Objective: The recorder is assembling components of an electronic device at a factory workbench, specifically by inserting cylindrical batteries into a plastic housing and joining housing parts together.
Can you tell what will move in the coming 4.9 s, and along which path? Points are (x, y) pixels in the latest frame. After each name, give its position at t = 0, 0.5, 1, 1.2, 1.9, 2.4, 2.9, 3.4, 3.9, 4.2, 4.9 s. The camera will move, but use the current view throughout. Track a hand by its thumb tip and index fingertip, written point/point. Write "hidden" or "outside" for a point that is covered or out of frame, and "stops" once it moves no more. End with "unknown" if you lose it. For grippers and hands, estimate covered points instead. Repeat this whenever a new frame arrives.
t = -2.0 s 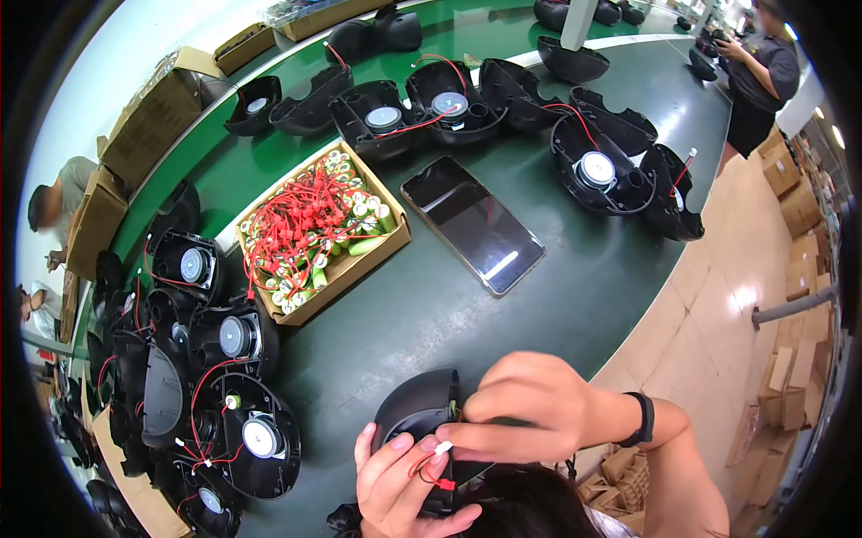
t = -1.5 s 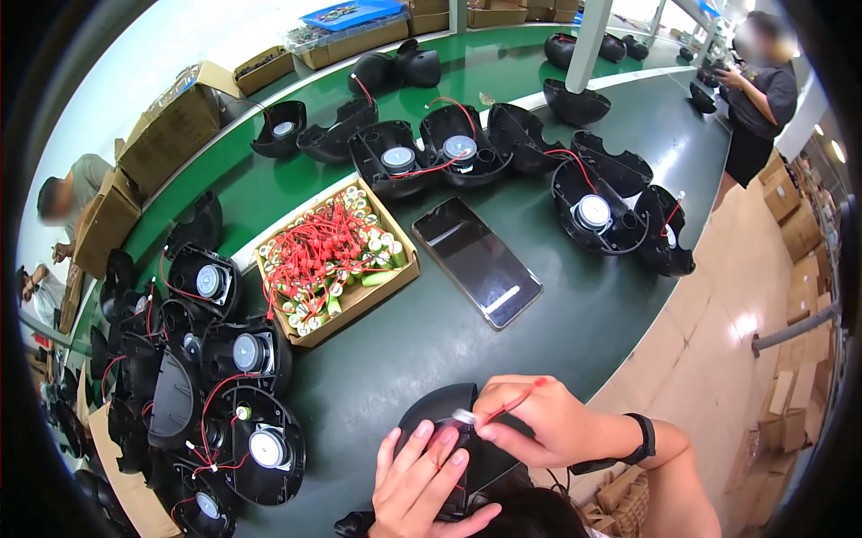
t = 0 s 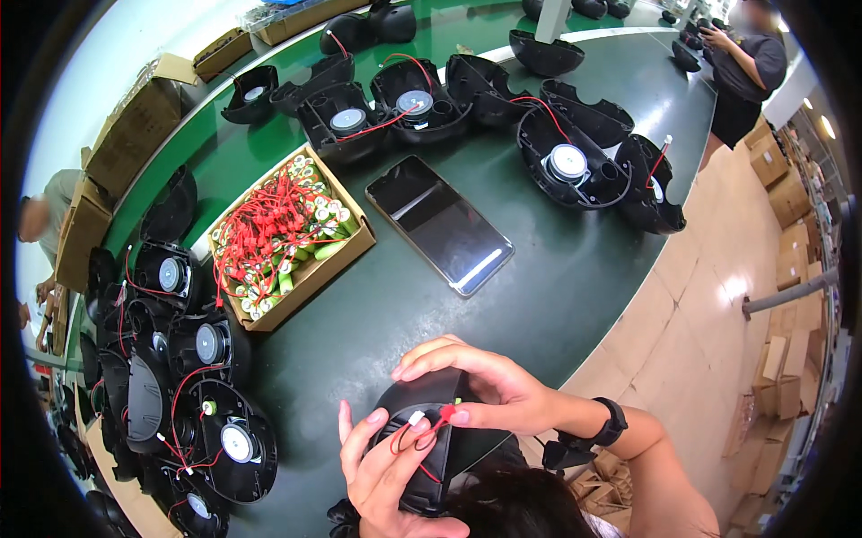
black housing assembly with battery and red wires: (420, 433) (421, 429) (372, 417) (364, 410) hidden hidden hidden hidden hidden hidden hidden
rounded black housing shell: (346, 34) (346, 34) (346, 34) (346, 34) (362, 34) (383, 14) (407, 17) (473, 35) (532, 63) (520, 75) hidden
notched black housing shell: (392, 22) (392, 22) (392, 22) (392, 22) (392, 22) (407, 6) outside (508, 15) (567, 50) (542, 61) hidden
left hand: (483, 533)/(422, 431) (483, 511)/(426, 424) (458, 491)/(382, 418) (433, 468)/(366, 406) (383, 444)/(348, 419) (367, 437)/(328, 407) (375, 459)/(325, 410) (360, 475)/(315, 406) (354, 467)/(304, 396) (362, 465)/(311, 397) (399, 466)/(336, 407)
right hand: (446, 423)/(406, 375) (458, 422)/(412, 372) (438, 358)/(397, 242) outside (382, 48)/(360, 17) (414, 34)/outside (428, 35)/outside (496, 50)/(483, 27) (570, 59)/(552, 41) (491, 47)/(493, 42) (371, 62)/(367, 61)

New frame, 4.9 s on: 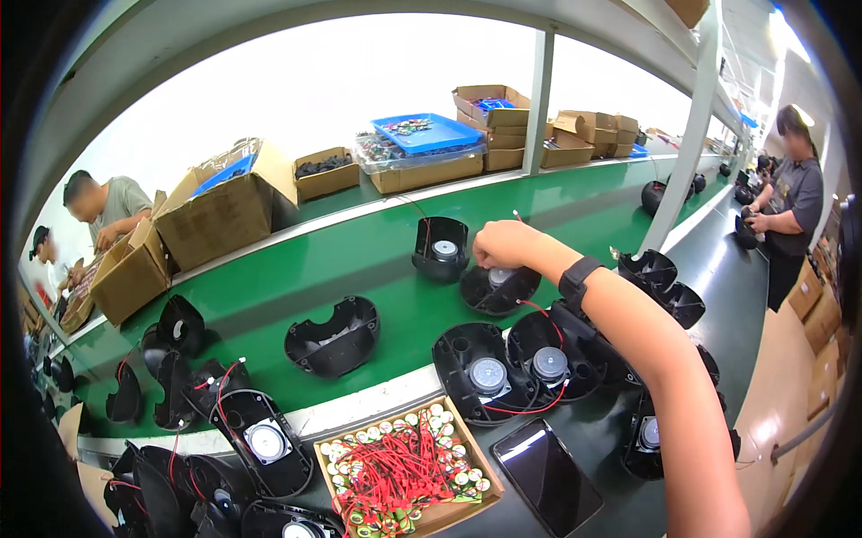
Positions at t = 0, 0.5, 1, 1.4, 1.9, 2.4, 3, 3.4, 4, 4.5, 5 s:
black shell with speaker and red wire: (440, 249) (440, 249) (442, 252) (464, 225) (214, 341) hidden (126, 492) (132, 491) (117, 500) (123, 496) (123, 496)
black shell with speaker and red wire: (500, 282) (500, 282) (498, 270) (517, 261) (390, 412) hidden hidden hidden hidden hidden hidden
empty black housing shell: (331, 338) (331, 338) (331, 338) (331, 338) (331, 338) (331, 338) (331, 338) (331, 338) (331, 338) (331, 338) (407, 324)
right hand: (489, 264)/(485, 260) (475, 261)/(458, 247) (478, 262)/(464, 264) (500, 238)/(480, 235) (397, 315)/(331, 307) unknown

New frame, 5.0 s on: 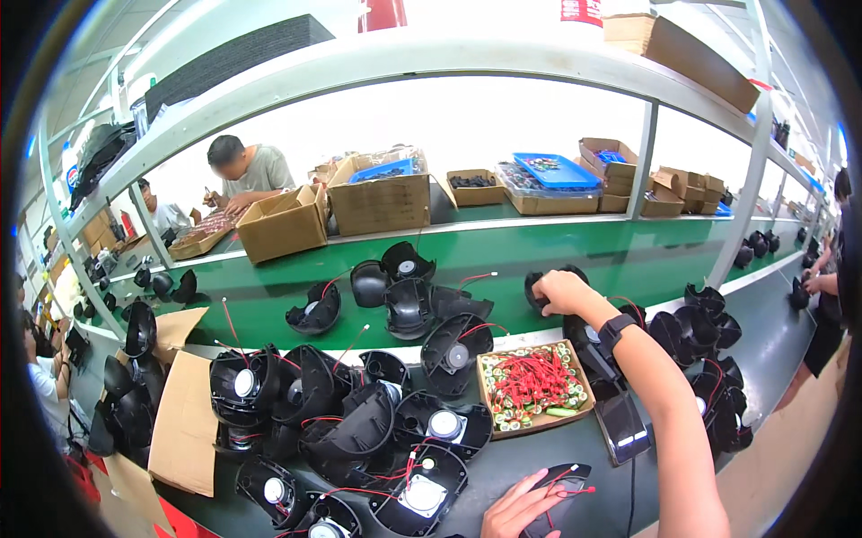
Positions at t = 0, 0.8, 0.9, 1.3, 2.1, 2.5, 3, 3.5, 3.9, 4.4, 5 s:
empty black housing shell: (552, 289) (532, 305) (572, 299) (745, 319) (697, 315) stops
empty black housing shell: (409, 308) (409, 308) (409, 308) (409, 308) (409, 308) (409, 308) (440, 299) (477, 245) (410, 364) (390, 421) (692, 266)
black shell with speaker and red wire: (459, 305) (459, 305) (459, 305) (459, 305) (459, 305) (459, 305) (483, 284) (502, 266) (459, 385) (443, 425) (451, 377)
right hand: (551, 310)/(544, 295) (553, 355)/(554, 349) (588, 338)/(587, 330) (742, 320)/(738, 301) (567, 268)/(557, 265) (440, 279)/(449, 272) (453, 299)/(450, 284) (490, 246)/(486, 231) (447, 354)/(430, 335) (410, 389)/(404, 374) (709, 256)/(709, 251)

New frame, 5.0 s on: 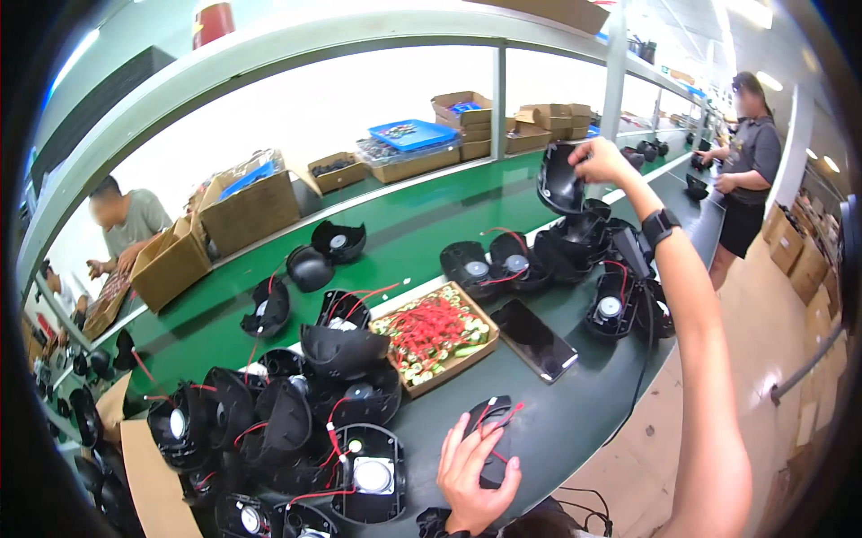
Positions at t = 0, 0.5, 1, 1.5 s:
empty black housing shell: (563, 178) (583, 216) (607, 229) (607, 226)
right hand: (580, 165)/(579, 161) (594, 214)/(599, 212) (608, 212)/(606, 207) (599, 198)/(597, 176)

